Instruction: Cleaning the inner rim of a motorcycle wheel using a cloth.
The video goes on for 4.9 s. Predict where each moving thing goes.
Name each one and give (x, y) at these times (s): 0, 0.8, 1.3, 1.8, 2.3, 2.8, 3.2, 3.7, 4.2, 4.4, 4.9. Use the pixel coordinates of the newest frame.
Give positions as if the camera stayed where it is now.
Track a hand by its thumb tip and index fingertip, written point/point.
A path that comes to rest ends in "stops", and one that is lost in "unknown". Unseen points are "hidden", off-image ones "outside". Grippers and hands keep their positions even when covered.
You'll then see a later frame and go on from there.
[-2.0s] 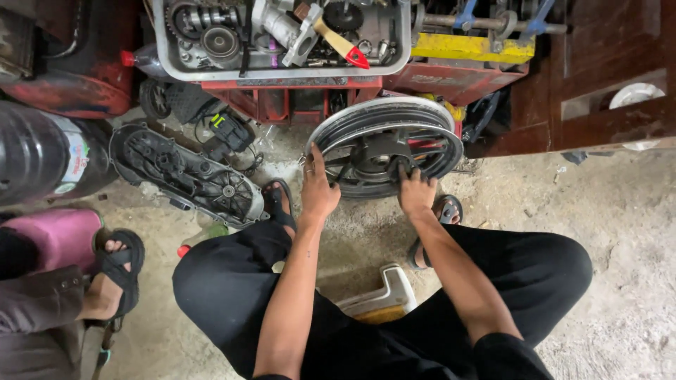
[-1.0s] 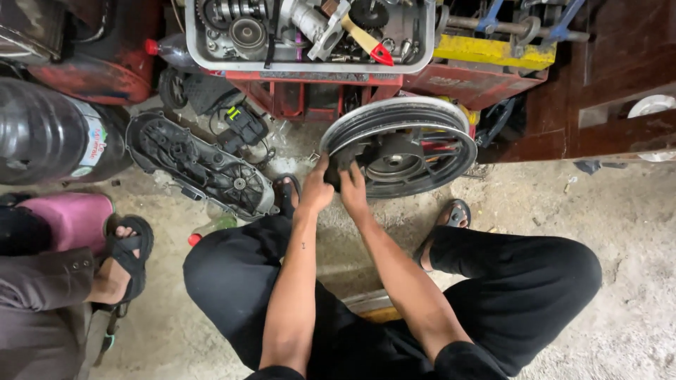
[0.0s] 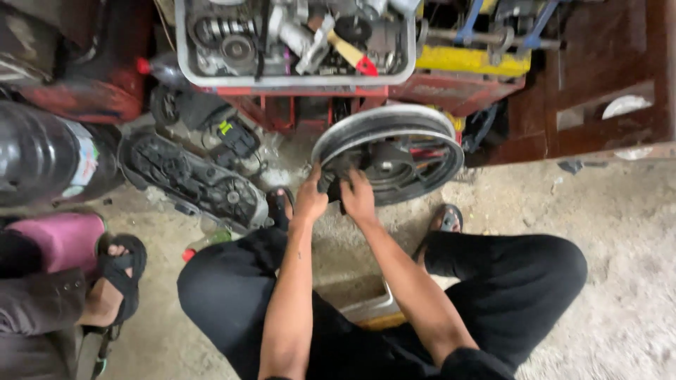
dark cleaning cloth: (340, 177) (339, 176) (329, 186) (335, 176) (335, 179) (330, 181) (336, 199) (331, 184) stops
left hand: (318, 189)/(318, 160) (324, 190)/(321, 158) (325, 187)/(324, 155) stops
right hand: (343, 178)/(344, 162) (338, 191)/(343, 166) (326, 195)/(326, 174) (332, 180)/(331, 171) (329, 181)/(329, 168) (330, 185)/(331, 169) (329, 203)/(334, 189) (329, 191)/(330, 181) (331, 183)/(334, 174) (328, 187)/(332, 176) (330, 185)/(328, 173)

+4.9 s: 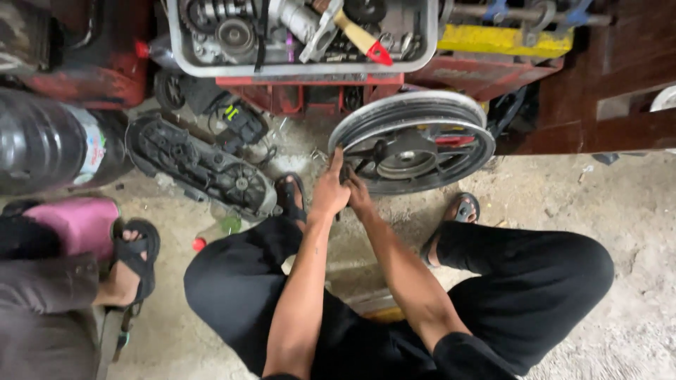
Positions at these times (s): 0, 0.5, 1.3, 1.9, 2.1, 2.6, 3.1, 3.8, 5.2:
dark cleaning cloth: (345, 175) (347, 174) (347, 174) (344, 179) (346, 186) (342, 183) (347, 196) (352, 199) (360, 199)
right hand: (345, 178)/(343, 166) (345, 179)/(340, 177) (349, 170)/(345, 162) (346, 180)/(345, 166) (343, 191)/(349, 175) (341, 184)/(344, 177) (344, 203)/(349, 185) (353, 208)/(355, 191) (358, 195)/(358, 185)

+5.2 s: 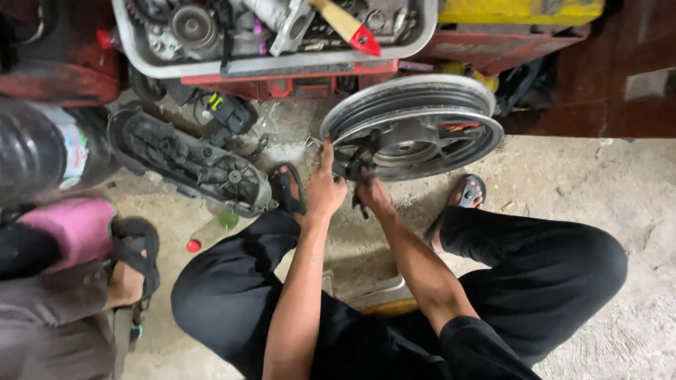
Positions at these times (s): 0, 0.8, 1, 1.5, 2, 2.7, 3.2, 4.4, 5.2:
dark cleaning cloth: (362, 182) (347, 167) (345, 168) (342, 167) (345, 165) (407, 173) (378, 180) (428, 176) (430, 172)
right hand: (360, 178)/(359, 167) (346, 172)/(351, 163) (343, 174)/(348, 160) (337, 171)/(342, 155) (342, 180)/(349, 160) (400, 187)/(403, 167) (376, 188)/(380, 171) (424, 192)/(425, 169) (430, 193)/(428, 173)

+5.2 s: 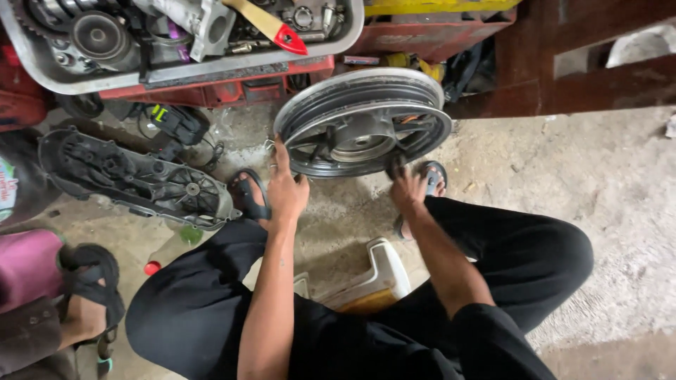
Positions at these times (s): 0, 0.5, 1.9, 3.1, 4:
dark cleaning cloth: (395, 166) (415, 158) (367, 208) (383, 222) (369, 201)
left hand: (302, 176)/(279, 140) (302, 174)/(280, 137) (355, 197)/(336, 171) (369, 210)/(370, 171) (330, 194)/(309, 164)
right hand: (397, 186)/(394, 167) (411, 175)/(411, 145) (361, 191)/(385, 162) (380, 206)/(378, 184) (427, 208)/(414, 196)

